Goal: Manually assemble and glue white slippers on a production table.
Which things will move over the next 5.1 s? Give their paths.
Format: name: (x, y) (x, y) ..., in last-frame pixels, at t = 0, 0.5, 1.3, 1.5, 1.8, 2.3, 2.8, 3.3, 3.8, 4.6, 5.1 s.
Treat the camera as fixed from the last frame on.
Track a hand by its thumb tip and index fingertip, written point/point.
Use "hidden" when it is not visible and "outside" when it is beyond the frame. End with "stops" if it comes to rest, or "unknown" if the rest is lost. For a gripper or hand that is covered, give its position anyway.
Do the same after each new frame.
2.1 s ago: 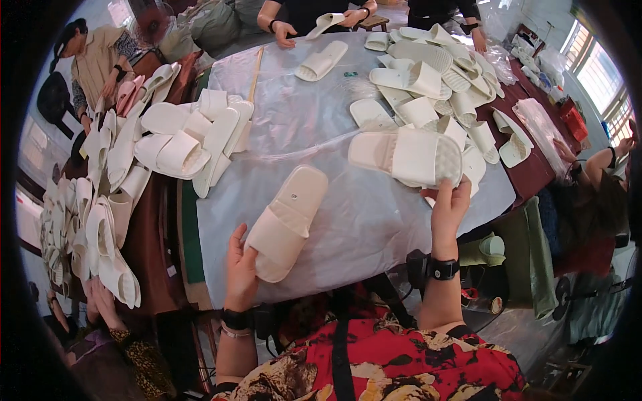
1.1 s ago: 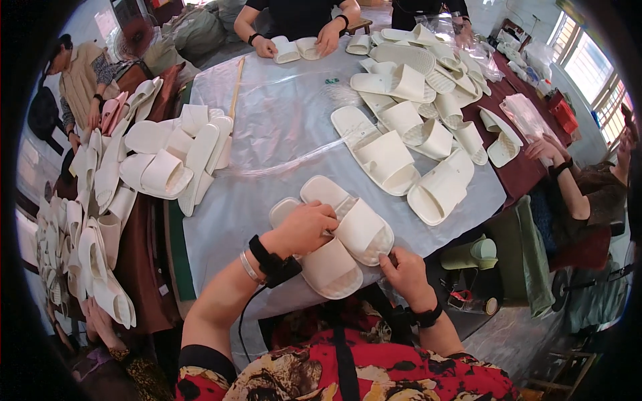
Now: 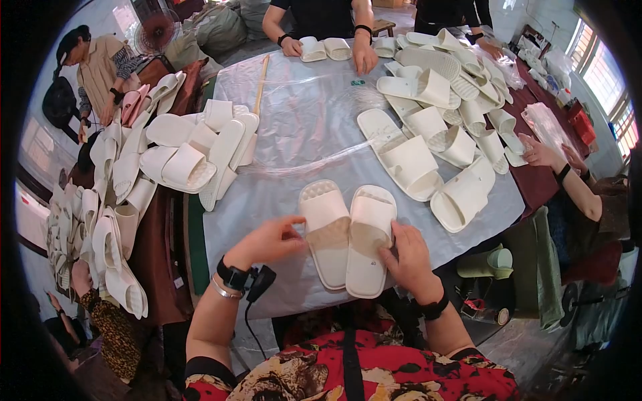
white slide slipper: (326, 233) (317, 233) (317, 233) (317, 233) (317, 233) (317, 233) (317, 233) (320, 238) (331, 250) stops
thin clear plastic tie: hidden hidden hidden (304, 168) (278, 165) (178, 251) (352, 235) (385, 260) (372, 281) (344, 260) (338, 250)
left hand: (302, 242)/(303, 220) (288, 186)/(288, 183) (278, 177)/(278, 175) (288, 168)/(284, 167) (246, 149)/(246, 151) (119, 235)/(126, 247) (352, 246)/(355, 243) (307, 204)/(305, 187) (309, 230)/(303, 215) (279, 219)/(276, 207) (281, 233)/(280, 225)
right hand: (382, 250)/(395, 222) (382, 248)/(386, 224) (369, 189)/(373, 181) (333, 174)/(337, 164) (340, 168)/(340, 165) (369, 127)/(371, 119) (361, 236)/(361, 224) (386, 265)/(393, 269) (375, 283)/(386, 287) (346, 266)/(355, 269) (342, 260)/(347, 260)

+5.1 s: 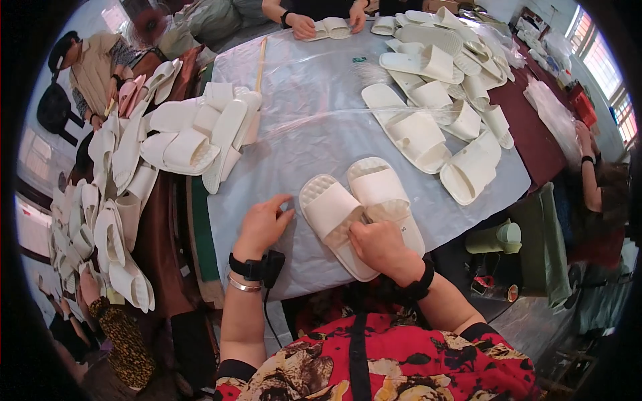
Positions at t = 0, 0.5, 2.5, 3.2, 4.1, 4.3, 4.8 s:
white slide slipper: (385, 205) (385, 205) (390, 210) (403, 209) stops
white slide slipper: (338, 226) (368, 252) stops
thin clear plastic tie: (349, 226) hidden (347, 184) (346, 204) (345, 204) stops
left hand: (289, 212)/(287, 203) (285, 185)/(283, 184) (342, 179)/(341, 180) (337, 204)/(334, 203) (334, 208)/(337, 206) (337, 211)/(337, 205) (332, 205)/(333, 210)
right hand: (353, 236)/(359, 236) (340, 290)/(330, 281) (385, 218)/(390, 217) (358, 214)/(358, 207) stops

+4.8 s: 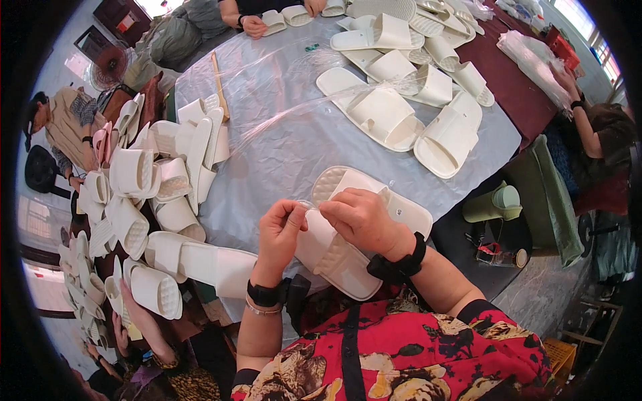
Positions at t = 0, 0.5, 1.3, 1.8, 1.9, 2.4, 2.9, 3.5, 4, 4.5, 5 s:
white slide slipper: (374, 198) (374, 198) (374, 198) (374, 198) (374, 198) (374, 198) (366, 202) (364, 172) (449, 117) (507, 80) (507, 80)
white slide slipper: (334, 257) (334, 257) (334, 257) (334, 257) (334, 257) (334, 257) (334, 257) (354, 238) (475, 62) (478, 71) (478, 71)
white slide slipper: (227, 271) (227, 271) (227, 271) (227, 271) (227, 271) (227, 271) (227, 271) (227, 271) (227, 271) (227, 271) (252, 239)
white slide slipper: (173, 256) (173, 256) (173, 256) (173, 256) (173, 256) (173, 256) (173, 256) (173, 256) (173, 256) (173, 256) (207, 272)
thin clear plastic tie: (310, 204) (313, 204) (315, 204) (317, 201) (319, 202) (326, 201) hidden hidden hidden hidden hidden
left hand: (301, 208)/(305, 212) (306, 204)/(311, 207) (303, 205)/(309, 206) (311, 204)/(315, 204) (315, 207)/(317, 202) (321, 207)/(324, 204) (276, 220)/(266, 203) (278, 240)/(278, 231) (257, 240)/(256, 234) (231, 220)/(207, 215) (291, 230)/(274, 215)
right hand: (330, 214)/(326, 209) (329, 214)/(325, 209) (329, 215)/(326, 208) (329, 213)/(327, 207) (328, 213)/(328, 207) (332, 213)/(331, 208) (384, 229)/(385, 214) (366, 223)/(362, 202) (487, 58)/(494, 30) (389, 192)/(388, 179) (335, 217)/(335, 184)

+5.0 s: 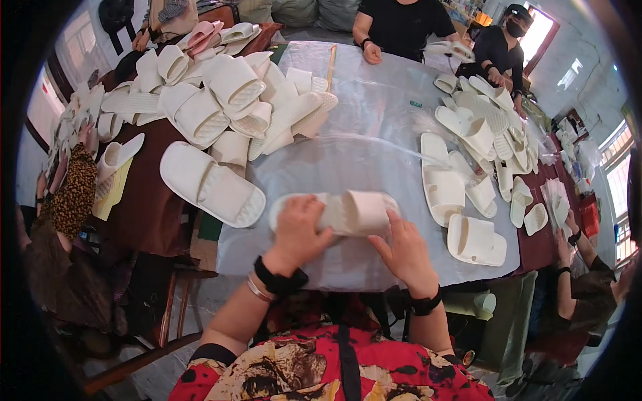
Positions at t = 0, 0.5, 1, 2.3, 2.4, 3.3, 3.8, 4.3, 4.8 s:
white slide slipper: (358, 214) (404, 218) (428, 241) (389, 225) stops
white slide slipper: (311, 214) (337, 225) (390, 226) (335, 226) (335, 226) (335, 226) (335, 226) (335, 226) (345, 250)
thin clear plastic tie: hidden hidden hidden (342, 123) (317, 89) (395, 250) (346, 240) (360, 246) (353, 241)
left hand: (328, 228)/(323, 207) (324, 234)/(318, 206) (371, 221)/(384, 187) (317, 111)/(319, 112) (288, 72)/(297, 73) (348, 253)/(349, 249) (326, 241)/(329, 236) (347, 244)/(353, 234) (338, 223)/(329, 208)
right hand: (373, 240)/(387, 216) (415, 235)/(437, 211) (459, 246)/(467, 218) (374, 245)/(373, 231) (375, 245)/(375, 232) (461, 259)/(450, 246) (462, 237)/(454, 239) (365, 257)/(371, 261) (354, 257)/(358, 257)

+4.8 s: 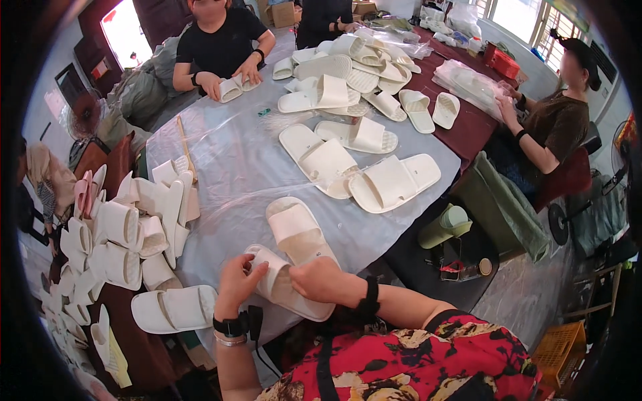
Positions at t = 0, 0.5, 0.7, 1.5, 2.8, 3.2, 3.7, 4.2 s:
white slide slipper: (301, 237) (301, 237) (301, 237) (301, 237) (313, 240) (315, 238) stops
white slide slipper: (286, 282) (291, 280) (291, 281) (306, 290) stops
thin clear plastic tie: (286, 271) (273, 262) (263, 260) (298, 240) (292, 228) (298, 226) (302, 230) (319, 234)
left hand: (265, 266)/(253, 259) (258, 265)/(265, 264) (248, 257)/(252, 252) (296, 241)/(298, 241) (275, 225)/(276, 229) (277, 225)/(278, 228) (284, 228)/(286, 231) (279, 227)/(282, 229)
right hand: (296, 282)/(301, 279) (294, 279)/(295, 275) (293, 281)/(298, 278) (305, 247)/(305, 243) (314, 244)/(318, 243) (324, 236)/(326, 235) (323, 242)/(321, 237) (356, 243)/(357, 243)

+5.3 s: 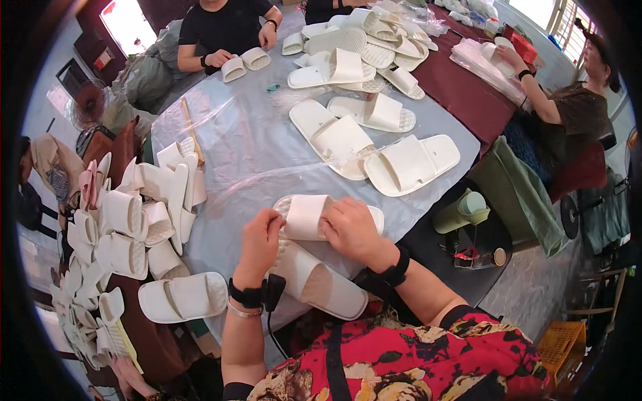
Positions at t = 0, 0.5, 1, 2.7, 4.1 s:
white slide slipper: (323, 218) (332, 223) (332, 223) (332, 223) (404, 116)
white slide slipper: (318, 281) (318, 281) (318, 281) (318, 281) (367, 144)
thin clear plastic tie: (302, 219) (285, 232) (291, 241) (283, 248) hidden
left hand: (280, 218)/(281, 221) (281, 234)/(283, 233) (285, 249)/(284, 244) (278, 254)/(280, 250) (264, 254)/(263, 250)
right hand: (325, 225)/(324, 216) (292, 239)/(286, 228) (303, 243)/(301, 237) (296, 260)/(296, 254) (386, 140)/(387, 130)

